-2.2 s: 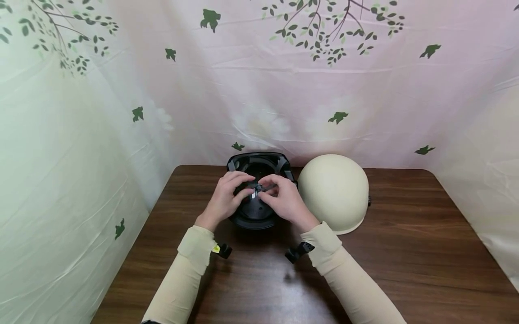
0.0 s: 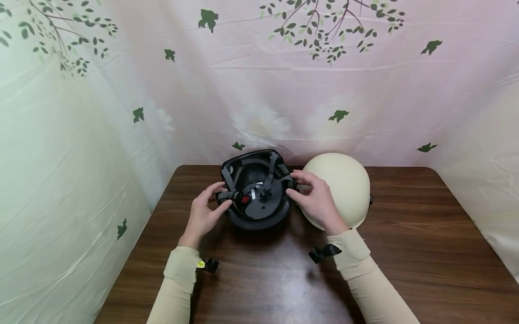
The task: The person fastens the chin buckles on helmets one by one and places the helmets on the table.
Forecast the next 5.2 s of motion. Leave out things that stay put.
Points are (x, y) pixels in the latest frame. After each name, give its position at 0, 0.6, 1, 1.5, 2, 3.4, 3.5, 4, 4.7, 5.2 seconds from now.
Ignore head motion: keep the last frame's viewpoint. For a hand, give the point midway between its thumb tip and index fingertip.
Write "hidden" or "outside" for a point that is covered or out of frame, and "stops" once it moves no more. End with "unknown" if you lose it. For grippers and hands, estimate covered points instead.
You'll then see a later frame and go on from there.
black helmet: (257, 190) (257, 190) (258, 190) (261, 190) (267, 190) (269, 189) (270, 190) (268, 190) (267, 189) (263, 187)
left hand: (230, 194) (229, 195) (231, 195) (237, 196) (247, 201) (271, 180) (272, 182) (269, 185) (252, 180) (236, 177)
right hand: (294, 183) (292, 181) (292, 181) (290, 181) (289, 184) (284, 184) stops

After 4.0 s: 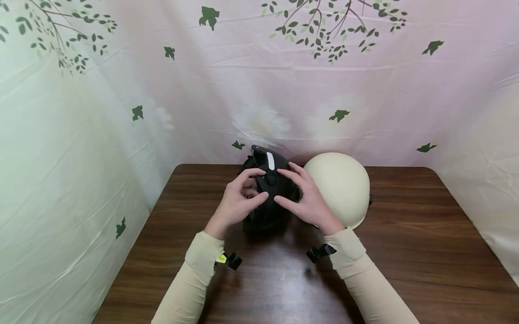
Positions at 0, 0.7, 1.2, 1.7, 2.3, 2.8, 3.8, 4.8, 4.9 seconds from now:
black helmet: (268, 189) (267, 188) (263, 187) (262, 188) (260, 189) (259, 189) (259, 199) (260, 194) (260, 193)
left hand: (270, 185) (252, 179) (236, 177) (230, 176) (230, 176) (229, 179) (256, 195) (255, 188) (255, 187)
right hand: (281, 185) (281, 182) (282, 182) (284, 182) (283, 182) (281, 185) (277, 196) (336, 174) (338, 176)

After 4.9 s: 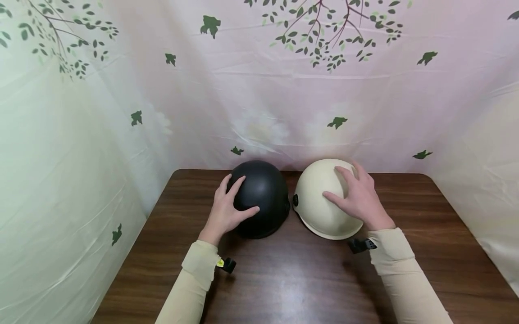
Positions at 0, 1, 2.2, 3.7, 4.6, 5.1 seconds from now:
left hand: (254, 193) (255, 188) (308, 206) (313, 198) (305, 187) (304, 183)
right hand: (336, 182) (339, 184) (339, 184) (356, 183) (366, 176) (361, 178)

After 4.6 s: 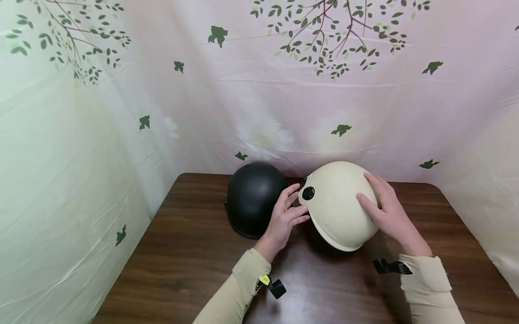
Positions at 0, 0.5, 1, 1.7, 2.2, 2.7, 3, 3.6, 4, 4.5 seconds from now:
cream helmet: (340, 205) (339, 203) (342, 201) (347, 200) (350, 199) (349, 199) (350, 202) (349, 200) (345, 201) (344, 202)
left hand: (307, 194) (306, 190) (308, 188) (316, 187) (302, 191) (289, 191) (287, 193) (286, 194) (282, 192) (280, 191)
right hand: (369, 184) (365, 186) (363, 186) (371, 185) (379, 183) (391, 185) (394, 185) (403, 192) (392, 194) (386, 195)

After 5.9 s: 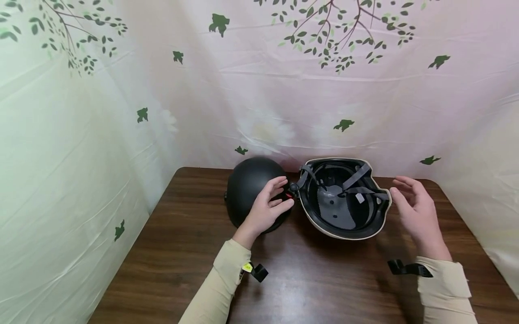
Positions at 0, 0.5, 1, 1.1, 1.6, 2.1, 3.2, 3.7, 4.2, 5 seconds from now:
left hand: (293, 189) (303, 190) (308, 193) (308, 192) (307, 190) (303, 188) stops
right hand: (402, 183) (398, 177) (367, 175) (356, 174) (321, 169) (319, 171) (329, 171) (338, 171) (335, 175) (333, 184)

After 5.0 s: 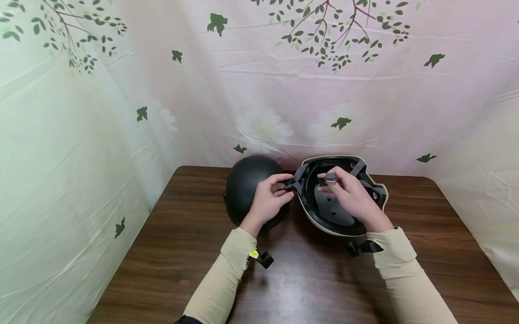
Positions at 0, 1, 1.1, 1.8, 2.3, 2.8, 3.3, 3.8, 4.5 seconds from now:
left hand: (298, 186) (300, 186) (300, 186) (305, 186) (307, 186) stops

